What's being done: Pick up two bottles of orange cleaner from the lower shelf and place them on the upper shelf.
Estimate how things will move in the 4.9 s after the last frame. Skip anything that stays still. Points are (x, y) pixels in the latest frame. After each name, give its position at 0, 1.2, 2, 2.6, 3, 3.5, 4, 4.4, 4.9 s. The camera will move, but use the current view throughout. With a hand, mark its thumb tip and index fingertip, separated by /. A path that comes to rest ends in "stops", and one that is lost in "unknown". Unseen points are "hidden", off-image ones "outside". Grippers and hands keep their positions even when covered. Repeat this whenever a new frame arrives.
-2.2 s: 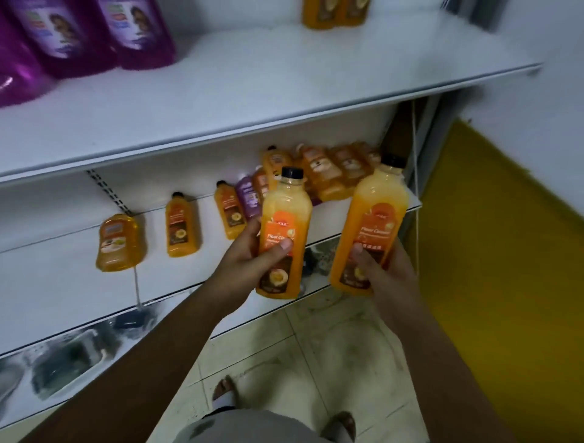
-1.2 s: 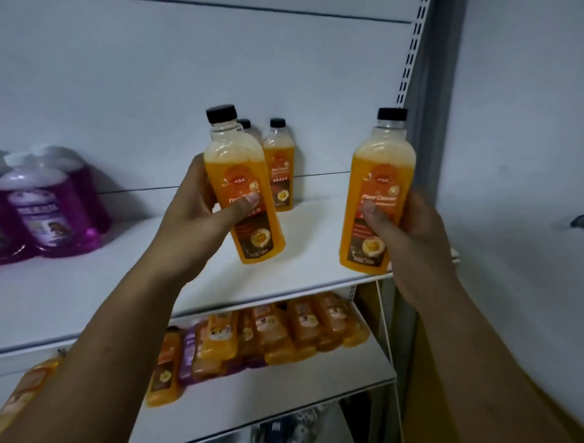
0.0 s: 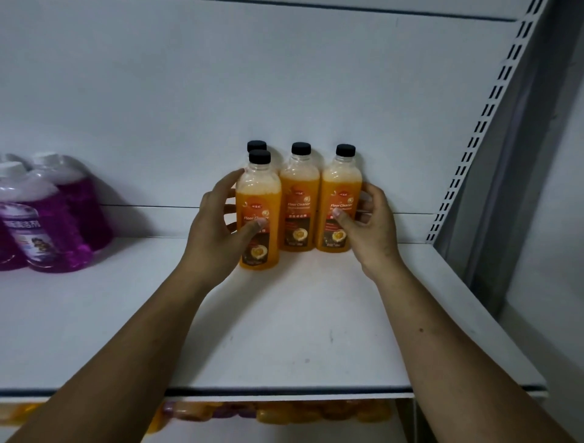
slim black-capped orange cleaner bottle: (339, 199) (336, 199) (337, 215) (337, 215) (337, 215) (337, 215) hidden hidden hidden
wide black-capped orange cleaner bottle: (205, 383) (205, 383) (205, 383) (205, 383) (221, 373) outside outside hidden hidden
wide white-capped orange cleaner bottle: (266, 377) (266, 377) (266, 377) (266, 377) (264, 381) (249, 434) outside outside hidden
left hand: (260, 219)/(241, 173) (267, 224)/(237, 169) outside (214, 394)/(194, 365) (227, 384)/(213, 364) outside outside unknown
right hand: (333, 208)/(357, 182) (341, 211)/(368, 197) outside (261, 396)/(287, 370) (252, 398)/(262, 387) outside outside unknown

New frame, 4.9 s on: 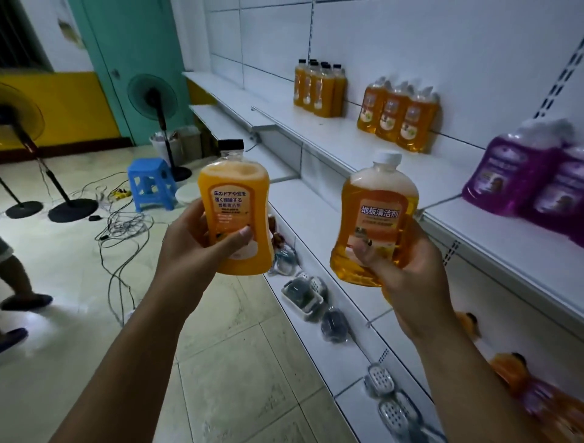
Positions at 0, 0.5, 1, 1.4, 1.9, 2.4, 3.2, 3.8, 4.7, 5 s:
wide black-capped orange cleaner bottle: (235, 210) (244, 124) (257, 93) (289, 70) (305, 69) (301, 72) (291, 73) (274, 76) (286, 81) (288, 83)
wide white-capped orange cleaner bottle: (375, 222) (329, 130) (311, 103) (339, 97) (353, 101) (358, 104) (362, 108) stops
left hand: (248, 234)/(233, 197) (250, 151)/(242, 134) (268, 118)/(267, 106) (298, 92)/(301, 82) (313, 87)/(319, 78) (307, 91)/(313, 82) (296, 84)/(299, 76) (279, 85)/(282, 76) (287, 88)/(291, 72) (287, 89)/(292, 72)
right hand: (354, 242)/(370, 223) (319, 147)/(334, 136) (304, 116)/(323, 112) (330, 107)/(354, 103) (345, 108)/(369, 97) (349, 111)/(373, 98) (311, 84)/(327, 77) (272, 104)/(284, 100) (274, 109)/(287, 112) (274, 109)/(287, 112)

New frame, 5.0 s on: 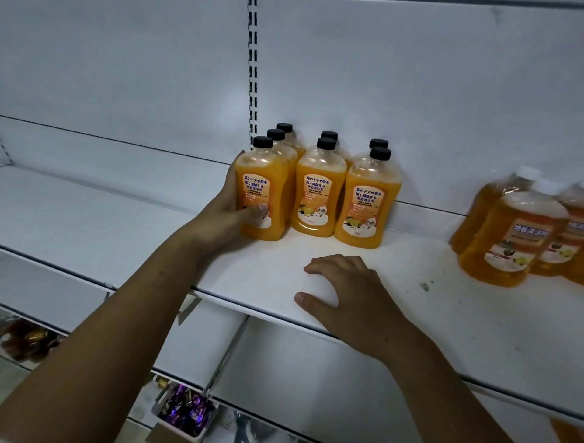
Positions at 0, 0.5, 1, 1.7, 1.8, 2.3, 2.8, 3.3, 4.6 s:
left hand: (268, 205)/(252, 159) (271, 211)/(251, 169) (302, 324)/(296, 270) outside outside outside outside outside unknown
right hand: (298, 292)/(303, 267) (298, 292)/(303, 267) (319, 281)/(324, 264) outside outside outside outside outside unknown

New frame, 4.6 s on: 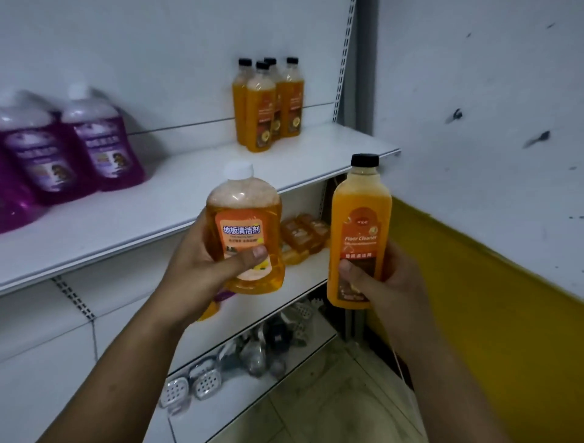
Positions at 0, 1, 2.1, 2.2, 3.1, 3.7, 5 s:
wide white-capped orange cleaner bottle: (245, 233) (251, 124) (244, 116) (245, 117) (219, 171) outside hidden
slim black-capped orange cleaner bottle: (360, 234) (322, 99) (281, 106) stops
left hand: (270, 254)/(249, 214) (278, 125)/(246, 106) (267, 118)/(237, 99) (266, 119)/(237, 100) (256, 169)/(198, 152) unknown
right hand: (341, 266)/(348, 239) (316, 115)/(323, 100) (279, 119)/(286, 88) (278, 119)/(287, 86) (287, 188)/(260, 170) outside/(33, 438) unknown

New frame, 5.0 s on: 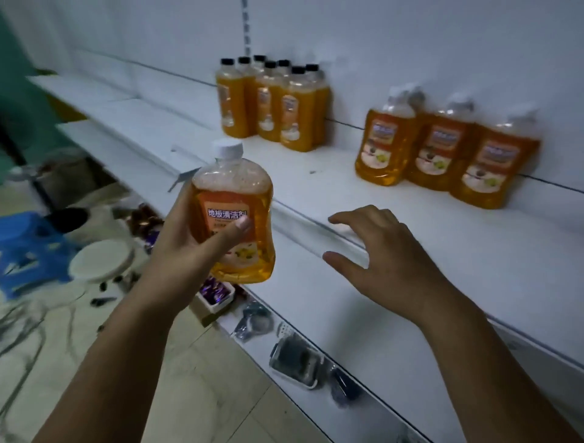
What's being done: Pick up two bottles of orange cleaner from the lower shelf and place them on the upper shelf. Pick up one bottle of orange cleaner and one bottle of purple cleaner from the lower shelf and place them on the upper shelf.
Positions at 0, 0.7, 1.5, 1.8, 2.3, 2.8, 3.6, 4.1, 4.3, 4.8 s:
wide white-capped orange cleaner bottle: (233, 215) (433, 117) (437, 151) (435, 152) (436, 151) (436, 151) (436, 151) hidden hidden hidden
left hand: (248, 219)/(225, 177) (448, 119)/(456, 58) (448, 154)/(464, 102) (442, 156)/(460, 97) (427, 158)/(471, 97) (400, 193)/(411, 168) (519, 433)/(538, 406) outside outside outside
right hand: (325, 253)/(329, 219) (363, 229)/(366, 218) (365, 227)/(368, 220) (365, 227)/(367, 219) (365, 227)/(367, 219) (370, 222)/(372, 211) outside outside outside outside

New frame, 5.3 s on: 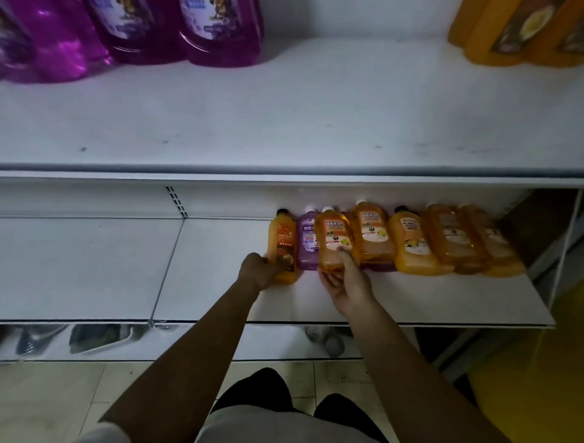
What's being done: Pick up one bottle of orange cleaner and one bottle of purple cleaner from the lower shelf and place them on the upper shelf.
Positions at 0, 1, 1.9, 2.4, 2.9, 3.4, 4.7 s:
slim black-capped orange cleaner bottle: (283, 247) (375, 316) outside outside outside outside hidden
wide white-capped orange cleaner bottle: (335, 240) (550, 337) hidden outside outside outside hidden
left hand: (290, 260)/(271, 268) (418, 335)/(372, 284) unknown
right hand: (334, 248)/(335, 256) (562, 364)/(527, 315) unknown

